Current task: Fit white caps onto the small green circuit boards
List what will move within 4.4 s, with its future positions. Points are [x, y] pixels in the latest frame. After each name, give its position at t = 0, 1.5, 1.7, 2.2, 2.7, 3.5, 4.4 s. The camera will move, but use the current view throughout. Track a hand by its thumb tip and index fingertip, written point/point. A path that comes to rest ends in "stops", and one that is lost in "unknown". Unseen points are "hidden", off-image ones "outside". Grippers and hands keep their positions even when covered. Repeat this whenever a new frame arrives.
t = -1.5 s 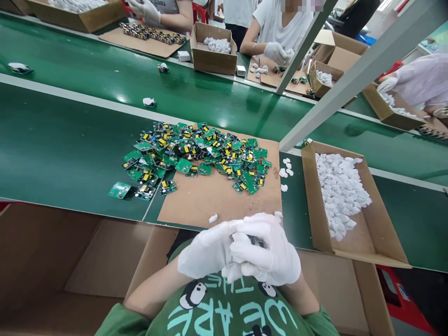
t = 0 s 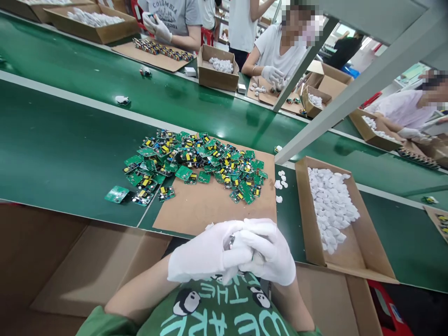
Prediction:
small green circuit board: [232, 242] [279, 136] stops
white plastic cap: [237, 242] [260, 138] stops
small green circuit board: hidden hidden hidden [209, 187] [212, 202] [235, 216] [225, 222]
white plastic cap: hidden [277, 227] [276, 226] [277, 213] [254, 216] [247, 222] [237, 224]
left hand: [253, 258]/[247, 261] [204, 183]/[205, 175] [206, 185]/[205, 180] [205, 185]/[205, 181] [209, 205]/[212, 190] [236, 216]/[232, 219] [229, 207]/[231, 225]
right hand: [241, 265]/[240, 232] [264, 185]/[263, 172] [275, 226]/[276, 215] [276, 210]/[268, 204] [254, 229]/[247, 216] [251, 217]/[241, 213] [237, 228]/[232, 213]

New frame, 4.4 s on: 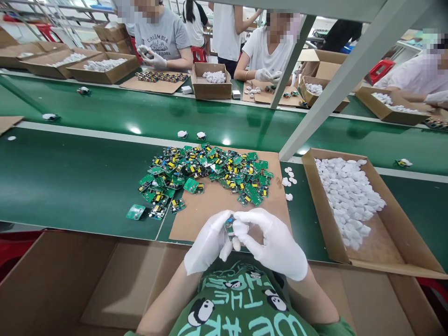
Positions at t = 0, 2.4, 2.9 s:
small green circuit board: [230, 227] [257, 272] [234, 260]
white plastic cap: [240, 228] [245, 264] hidden
left hand: [234, 212]/[238, 229] [253, 267]/[265, 278] [252, 281]/[258, 288]
right hand: [243, 231]/[235, 217] [245, 295]/[237, 256] [251, 284]/[236, 254]

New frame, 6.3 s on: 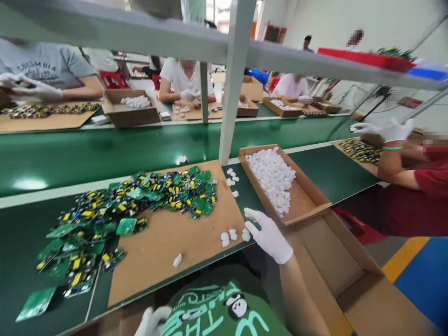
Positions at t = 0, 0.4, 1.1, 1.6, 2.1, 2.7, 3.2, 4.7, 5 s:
small green circuit board: hidden hidden hidden [176, 223] [171, 229] [176, 235] [167, 235] [182, 247] [179, 248]
white plastic cap: [233, 234] [232, 230] [232, 192] [195, 201] [179, 220] [178, 223] [173, 230] [168, 250] [165, 251]
right hand: [249, 224]/[244, 211] [236, 234]/[229, 234] [239, 199]/[240, 194] [207, 217]/[199, 201] [196, 225]/[183, 212] [190, 227]/[183, 223] [180, 243]/[178, 222] [191, 267]/[188, 232] [187, 266]/[179, 238]

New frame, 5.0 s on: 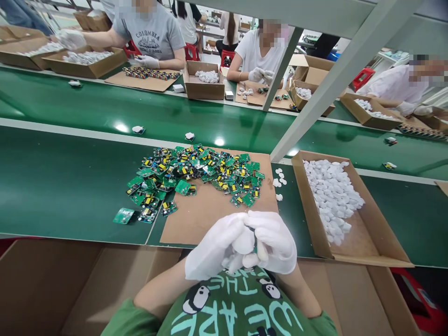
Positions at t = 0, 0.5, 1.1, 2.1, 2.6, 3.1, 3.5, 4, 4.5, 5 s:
small green circuit board: [253, 243] [246, 239] [237, 235] [253, 140] stops
white plastic cap: [244, 241] [241, 232] [229, 227] [254, 138] stops
small green circuit board: hidden hidden hidden [190, 186] [207, 200] [215, 202] [232, 211] [234, 214] [239, 220] [235, 226]
white plastic cap: hidden hidden hidden [258, 237] [251, 219] [253, 228] [263, 220] [253, 217] [246, 217] [245, 229]
left hand: [250, 219]/[256, 241] [261, 240]/[258, 248] [246, 220]/[245, 241] [193, 185]/[187, 176] [210, 202]/[208, 190] [218, 207]/[217, 194] [233, 213]/[235, 195] [231, 217]/[237, 199] [237, 224]/[240, 210] [231, 224]/[235, 206]
right hand: [246, 257]/[250, 230] [247, 258]/[243, 227] [227, 245]/[229, 217] [254, 241]/[256, 238] [253, 220]/[248, 211] [254, 229]/[249, 226] [263, 215]/[261, 210] [256, 219]/[253, 212] [250, 220]/[246, 218] [239, 234]/[243, 210]

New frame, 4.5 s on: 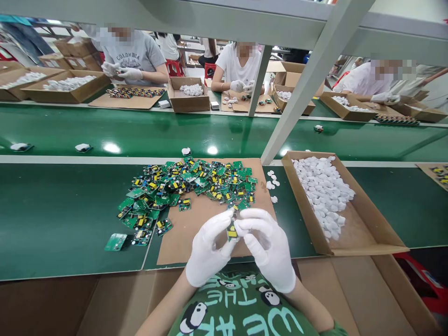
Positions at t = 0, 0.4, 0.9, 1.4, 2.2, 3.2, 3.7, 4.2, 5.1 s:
small green circuit board: [232, 231] [230, 238] [233, 245] [238, 264] [230, 265] [245, 273] [238, 257] [241, 203] [245, 156]
white plastic cap: [240, 227] [240, 240] [229, 248] [230, 256] [236, 254] [241, 269] hidden hidden [245, 154]
left hand: [232, 234]/[232, 220] [224, 237]/[228, 216] [238, 240]/[246, 241] unknown
right hand: [243, 230]/[239, 228] [235, 245]/[235, 221] [227, 265]/[227, 250] [231, 275]/[225, 261] [239, 278]/[228, 261] [251, 282]/[238, 255] [238, 274]/[230, 245] [228, 254]/[219, 234] [274, 235]/[275, 221]

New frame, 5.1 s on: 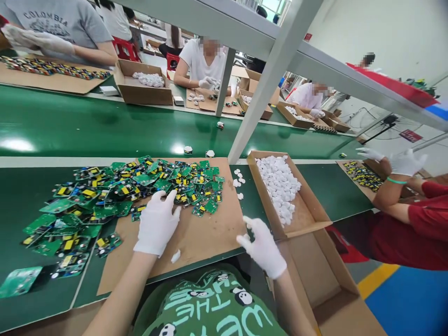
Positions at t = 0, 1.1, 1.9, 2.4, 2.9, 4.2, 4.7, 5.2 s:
small green circuit board: hidden [189, 230] [200, 239] [190, 249] [200, 250] hidden [213, 268] [216, 266]
white plastic cap: [246, 239] [219, 227] [207, 230] [201, 246] [197, 253] [207, 269] [202, 267] [206, 268]
left hand: [177, 203]/[175, 191] [181, 225]/[193, 216] [200, 248]/[195, 228] [186, 235]/[200, 226] [205, 241]/[212, 245] [207, 251]/[223, 252] [217, 274]/[216, 285] [210, 249]/[214, 277]
right hand: [239, 230]/[240, 216] [221, 226]/[217, 221] [208, 226]/[208, 221] [202, 250]/[200, 229] [203, 270]/[198, 249] [208, 289]/[200, 276] [196, 305]/[189, 266] unknown

